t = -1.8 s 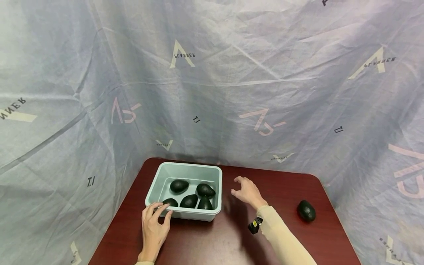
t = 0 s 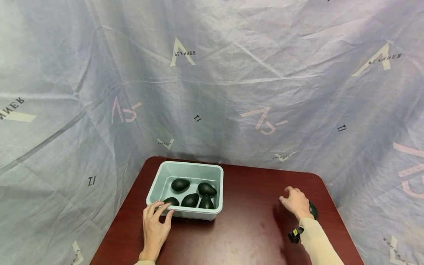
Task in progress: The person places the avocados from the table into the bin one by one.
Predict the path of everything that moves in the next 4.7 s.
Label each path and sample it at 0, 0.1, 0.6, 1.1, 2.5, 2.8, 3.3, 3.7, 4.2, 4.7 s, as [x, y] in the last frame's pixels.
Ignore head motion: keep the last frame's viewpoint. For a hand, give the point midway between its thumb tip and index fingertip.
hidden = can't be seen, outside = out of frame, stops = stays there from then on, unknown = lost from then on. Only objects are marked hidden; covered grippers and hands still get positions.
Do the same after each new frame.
dark green avocado: [311, 211] [311, 211] [310, 210] [309, 209] [311, 208] [312, 204] [306, 195] [297, 190] [287, 185] [276, 179]
right hand: [284, 194] [288, 195] [301, 200] [306, 205] [310, 204] [311, 201] [304, 194] [296, 189] [285, 183] [274, 177]

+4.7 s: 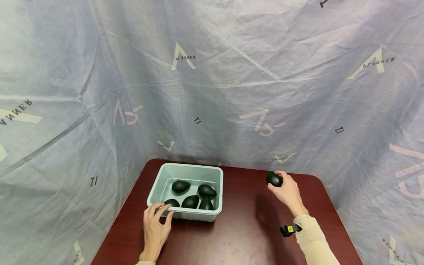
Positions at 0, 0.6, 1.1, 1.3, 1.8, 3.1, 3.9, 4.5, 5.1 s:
dark green avocado: [275, 180] [257, 174] [240, 169] [233, 168] [219, 168] [192, 187] stops
right hand: [273, 178] [255, 173] [238, 169] [231, 168] [217, 168] [193, 164] [196, 167] [200, 169] [211, 171]

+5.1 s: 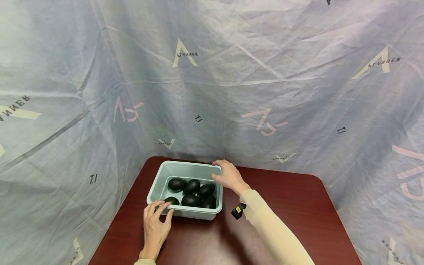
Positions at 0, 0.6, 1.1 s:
right hand: [211, 170] [226, 181] [241, 196]

